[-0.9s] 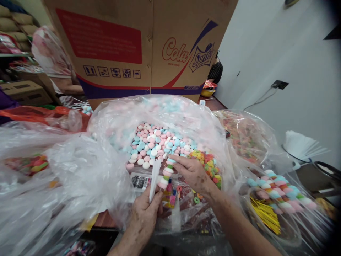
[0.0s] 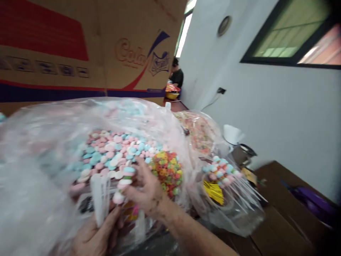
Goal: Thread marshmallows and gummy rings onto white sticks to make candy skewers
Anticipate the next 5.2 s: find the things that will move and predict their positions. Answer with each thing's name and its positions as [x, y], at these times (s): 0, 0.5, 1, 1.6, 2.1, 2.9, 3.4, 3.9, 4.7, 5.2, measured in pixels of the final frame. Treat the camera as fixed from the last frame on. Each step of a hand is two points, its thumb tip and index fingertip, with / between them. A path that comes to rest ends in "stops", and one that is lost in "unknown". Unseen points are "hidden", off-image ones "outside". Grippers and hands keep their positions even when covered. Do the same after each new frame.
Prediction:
bundle of white sticks: [101, 200] [105, 197] [109, 195] [105, 197] [111, 198] [109, 198] [108, 196] [108, 196] [106, 197] [104, 198]
candy skewer on a white stick: [123, 188] [211, 154] hidden hidden hidden hidden hidden hidden hidden hidden
white skewer stick: hidden hidden hidden hidden [127, 198] [127, 187] [125, 188] [123, 190] [122, 188] [121, 187]
blue and white marshmallow: [128, 171] [209, 147] hidden hidden hidden hidden hidden hidden hidden hidden
right hand: [126, 188]/[131, 158] [209, 158]/[205, 142] unknown

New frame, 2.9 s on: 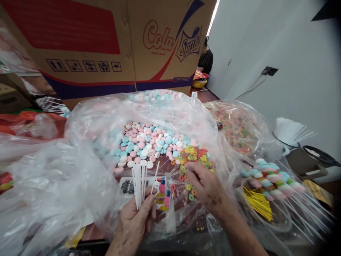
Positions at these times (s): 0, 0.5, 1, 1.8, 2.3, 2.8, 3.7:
bundle of white sticks: [140, 186] [139, 184] [138, 184] [137, 184] [136, 185] [141, 183] [148, 181]
right hand: [187, 171]/[183, 174] [176, 161]/[171, 160] [174, 159]/[172, 163] [167, 163]/[162, 163] [160, 165]/[154, 164] [157, 166]/[152, 166] [163, 158]/[160, 155]

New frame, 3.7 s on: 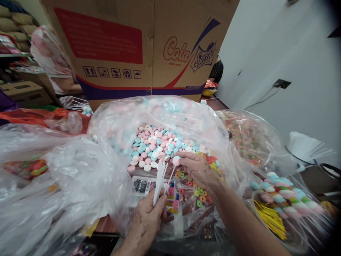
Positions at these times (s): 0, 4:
pale pink marshmallow: [176, 161] [169, 188]
right hand: [177, 161]/[173, 158] [182, 167]/[180, 164]

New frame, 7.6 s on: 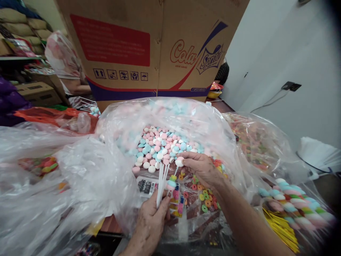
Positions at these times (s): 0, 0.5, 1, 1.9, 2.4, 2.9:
pink and white marshmallow: [180, 161] [177, 164] [175, 167] [170, 177] stops
right hand: [180, 161]/[177, 157] [177, 164]/[171, 159] [177, 168]/[168, 162] [181, 172]/[173, 163] [187, 167]/[184, 171] [185, 172]/[182, 179]

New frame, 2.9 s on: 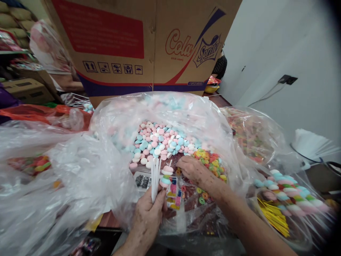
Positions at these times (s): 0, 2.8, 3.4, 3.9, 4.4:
yellow gummy ring: [179, 171] hidden [170, 166] stops
right hand: [183, 166]/[180, 173] [179, 171]/[177, 174] [184, 152]/[180, 154] [182, 157]/[183, 163] [180, 153]/[176, 157]

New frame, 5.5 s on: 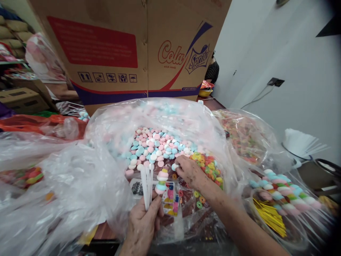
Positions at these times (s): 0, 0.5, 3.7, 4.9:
white skewer stick: [162, 182] [166, 182] [284, 181] hidden
white and blue marshmallow: [175, 167] [174, 165] [287, 176] hidden
right hand: [179, 168]/[177, 169] [176, 168]/[172, 167] [294, 182]/[291, 185] [168, 174]/[165, 178]

